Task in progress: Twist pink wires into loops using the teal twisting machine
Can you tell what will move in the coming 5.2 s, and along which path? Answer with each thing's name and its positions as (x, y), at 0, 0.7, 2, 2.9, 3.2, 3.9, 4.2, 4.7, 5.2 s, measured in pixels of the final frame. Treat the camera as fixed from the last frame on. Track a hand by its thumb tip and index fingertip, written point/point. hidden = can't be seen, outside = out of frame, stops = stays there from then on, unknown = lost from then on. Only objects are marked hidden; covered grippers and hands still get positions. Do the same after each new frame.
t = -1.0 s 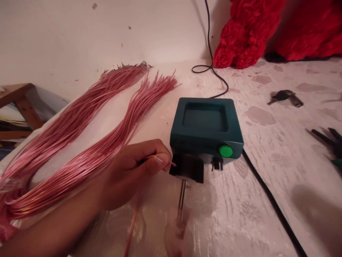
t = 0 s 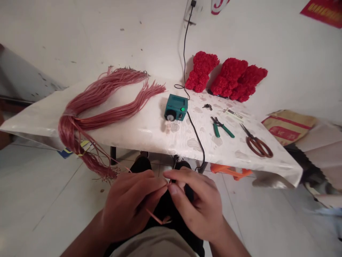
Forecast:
single pink wire: (152, 214) (161, 197) (169, 191) (141, 105) (143, 104) (150, 113) (146, 107) (150, 105) (143, 109)
left hand: (160, 183)/(165, 189) (160, 183)/(163, 191) (168, 191)/(171, 195) (149, 91)/(149, 92) (150, 94)/(149, 93) (159, 104)/(159, 106) (155, 98)/(155, 98) (156, 97)/(156, 96) (157, 99)/(156, 101)
right hand: (173, 184)/(164, 176) (182, 206)/(172, 198) (187, 194)/(184, 197) (197, 105)/(197, 109) (194, 111)/(195, 115) (191, 113)/(192, 118) stops

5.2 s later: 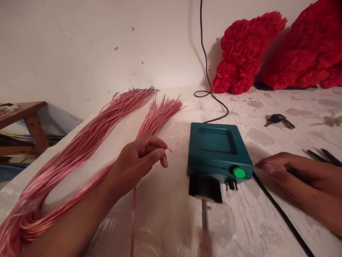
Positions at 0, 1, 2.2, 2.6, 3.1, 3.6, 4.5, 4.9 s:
single pink wire: (134, 193) (167, 175) (170, 179) (171, 180) (170, 183) (169, 177) hidden hidden
left hand: (165, 149)/(165, 150) (178, 173)/(174, 187) (182, 174)/(181, 190) (183, 174)/(181, 191) (185, 179)/(180, 195) (186, 178)/(181, 193) unknown

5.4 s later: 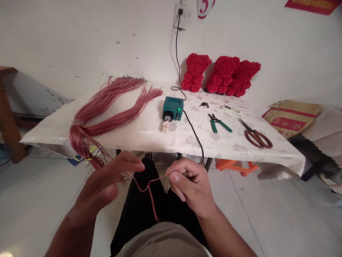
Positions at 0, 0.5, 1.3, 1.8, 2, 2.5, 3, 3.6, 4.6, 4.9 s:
single pink wire: (150, 183) (164, 214) (165, 218) (168, 218) (165, 216) (138, 245) hidden hidden hidden outside
left hand: (119, 184)/(144, 170) (163, 191)/(166, 183) (159, 197)/(165, 196) (162, 205)/(156, 212) (163, 211)/(167, 208) (166, 227)/(154, 240) unknown
right hand: (169, 174)/(168, 176) (164, 192)/(162, 194) (167, 193)/(166, 203) (168, 204)/(168, 216) (166, 206)/(165, 216) (167, 215)/(162, 238) unknown

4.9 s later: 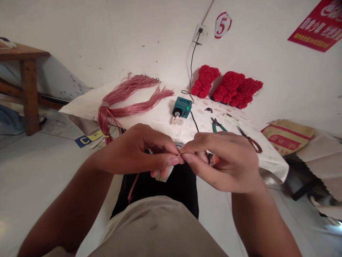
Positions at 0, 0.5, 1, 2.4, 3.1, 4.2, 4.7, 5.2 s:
single pink wire: (158, 151) (159, 160) (158, 164) (168, 129) (171, 130) (173, 126) stops
left hand: (175, 161)/(173, 172) (173, 156)/(165, 168) (169, 156)/(163, 167) (169, 126)/(170, 130) (172, 128)/(172, 131) (172, 126)/(174, 129) stops
right hand: (185, 154)/(184, 159) (191, 153)/(192, 158) (178, 154)/(184, 163) (179, 116)/(175, 118) (177, 118)/(174, 116) (178, 118)/(174, 115) (189, 108)/(188, 105) (197, 104)/(194, 106)

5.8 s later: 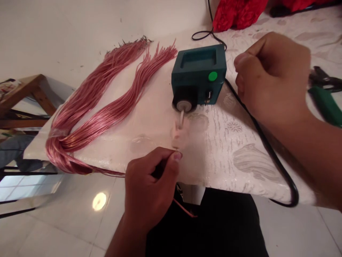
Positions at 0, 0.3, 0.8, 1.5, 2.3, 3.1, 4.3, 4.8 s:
single pink wire: (172, 157) (168, 167) outside outside outside outside outside outside
left hand: (172, 154)/(180, 162) (169, 164)/(177, 172) (166, 232)/(181, 255) outside outside outside outside outside
right hand: (240, 61)/(245, 72) (243, 62)/(246, 72) (203, 178)/(181, 172) unknown

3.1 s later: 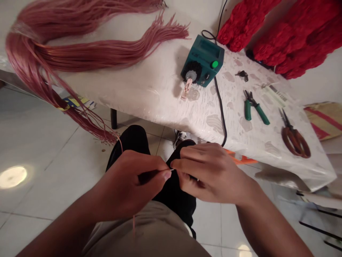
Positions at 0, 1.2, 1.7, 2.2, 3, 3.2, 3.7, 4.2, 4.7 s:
single pink wire: (152, 173) (159, 175) (164, 179) (165, 181) (163, 185) (163, 189) (164, 185) (172, 180) (171, 177)
left hand: (163, 170)/(160, 186) (168, 168)/(164, 183) (171, 172)/(168, 187) (171, 178)/(172, 188) (167, 179)/(155, 189) (169, 184)/(156, 194) (169, 179)/(165, 193) (170, 178)/(162, 188) (165, 183)/(156, 192)
right hand: (185, 165)/(175, 171) (185, 168)/(192, 180) (189, 169)/(202, 182) (184, 175)/(191, 184) (184, 184)/(193, 187) (182, 185)/(197, 189) (181, 178)/(183, 187) (171, 175)/(178, 185) (180, 186)/(179, 197)

